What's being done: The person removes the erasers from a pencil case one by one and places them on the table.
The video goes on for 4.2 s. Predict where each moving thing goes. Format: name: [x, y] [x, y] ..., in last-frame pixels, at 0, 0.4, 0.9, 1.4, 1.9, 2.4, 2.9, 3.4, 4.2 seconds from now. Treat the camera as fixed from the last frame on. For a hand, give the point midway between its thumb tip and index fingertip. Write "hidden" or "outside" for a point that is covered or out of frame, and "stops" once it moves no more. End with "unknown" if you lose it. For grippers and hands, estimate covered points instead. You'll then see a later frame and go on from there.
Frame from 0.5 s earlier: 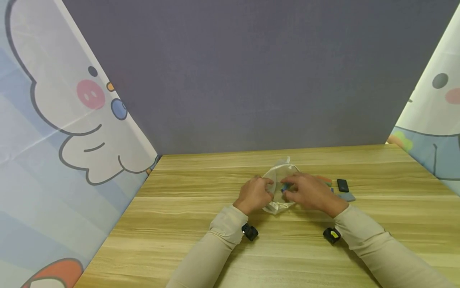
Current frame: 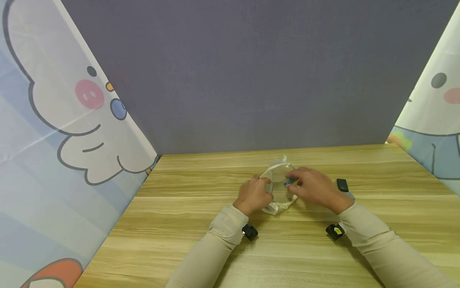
blue-grey eraser: [290, 182] [290, 181] [293, 176] [300, 171] [308, 168] [315, 163] [325, 162] [333, 163] [342, 164]
left hand: [272, 191] [270, 190] [266, 187] [269, 179] [280, 175] [275, 183] [272, 189] [264, 179] [262, 179]
right hand: [288, 185] [289, 183] [292, 179] [300, 174] [307, 170] [315, 165] [325, 162] [334, 165] [346, 166]

